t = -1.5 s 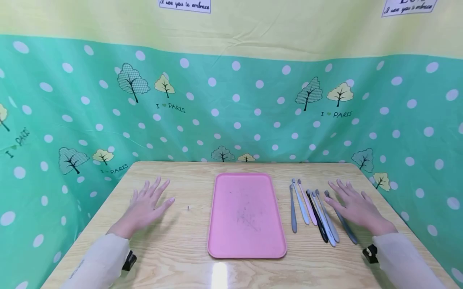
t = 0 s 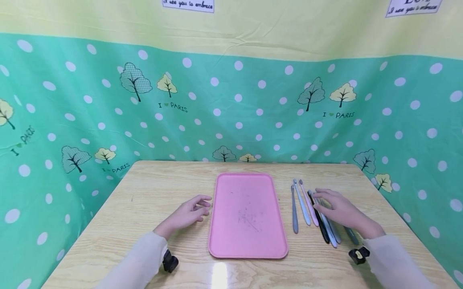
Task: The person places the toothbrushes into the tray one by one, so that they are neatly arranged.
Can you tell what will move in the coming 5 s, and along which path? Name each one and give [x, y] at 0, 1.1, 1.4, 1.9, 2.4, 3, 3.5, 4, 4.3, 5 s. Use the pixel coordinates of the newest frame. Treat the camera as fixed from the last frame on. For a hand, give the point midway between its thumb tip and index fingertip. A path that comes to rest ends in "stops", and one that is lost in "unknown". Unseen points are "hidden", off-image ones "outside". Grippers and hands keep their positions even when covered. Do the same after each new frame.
gray toothbrush: [294, 210] [294, 210] [294, 209] [292, 208] [291, 208] [285, 204] [265, 200] [246, 200] [238, 199] [225, 202]
right hand: [312, 202] [293, 215] [291, 216] [291, 214] [291, 217] [284, 211] [264, 208] [245, 209] [236, 208] [221, 213]

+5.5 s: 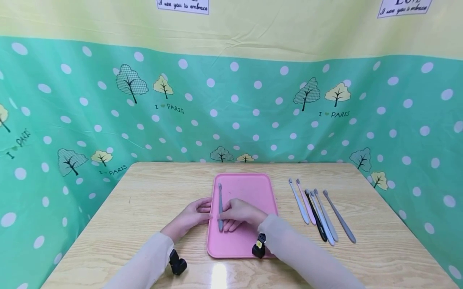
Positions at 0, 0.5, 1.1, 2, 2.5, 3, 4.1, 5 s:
right hand: [216, 220] [212, 218] [214, 216] [214, 215] [217, 214] [231, 211] [278, 207] [300, 208]

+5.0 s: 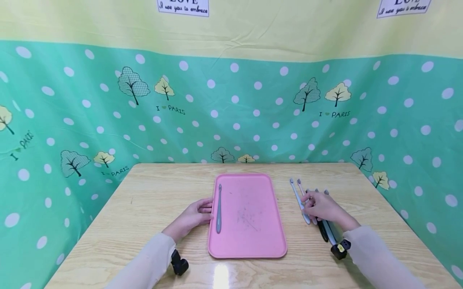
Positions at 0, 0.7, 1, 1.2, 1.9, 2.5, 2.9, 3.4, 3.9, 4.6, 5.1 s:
light blue toothbrush: [300, 202] [294, 201] [294, 202] [293, 200] [287, 197] [266, 199] [250, 201] [238, 207] [232, 209] stops
right hand: [301, 208] [297, 212] [296, 212] [296, 211] [288, 205] [267, 210] [251, 214] [237, 220] [229, 222] [226, 221] [225, 219]

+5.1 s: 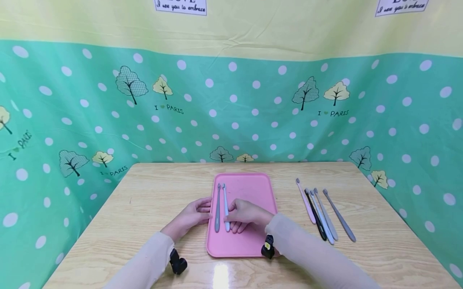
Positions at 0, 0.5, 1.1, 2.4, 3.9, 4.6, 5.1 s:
right hand: [224, 219] [222, 217] [222, 217] [237, 209] [295, 203] [308, 207] [307, 209]

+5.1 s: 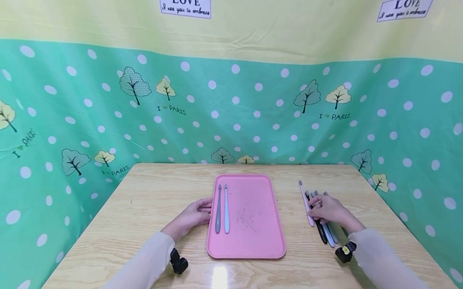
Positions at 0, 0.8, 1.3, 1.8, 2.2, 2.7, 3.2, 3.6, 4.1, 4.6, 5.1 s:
pale pink toothbrush: [306, 204] [302, 203] [300, 203] [293, 200] [283, 200] [267, 200] [250, 202] [241, 207] [235, 208] stops
right hand: [308, 211] [302, 213] [301, 213] [294, 210] [284, 208] [267, 209] [250, 214] [239, 218] [233, 220] stops

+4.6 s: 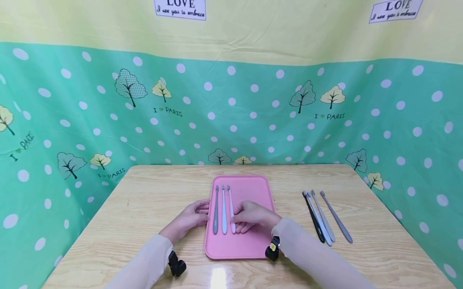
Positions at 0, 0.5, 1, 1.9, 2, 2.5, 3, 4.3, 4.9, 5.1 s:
right hand: [230, 221] [229, 219] [230, 218] [233, 217] [236, 217] [250, 216] [268, 215] [312, 220] [315, 222] [314, 223]

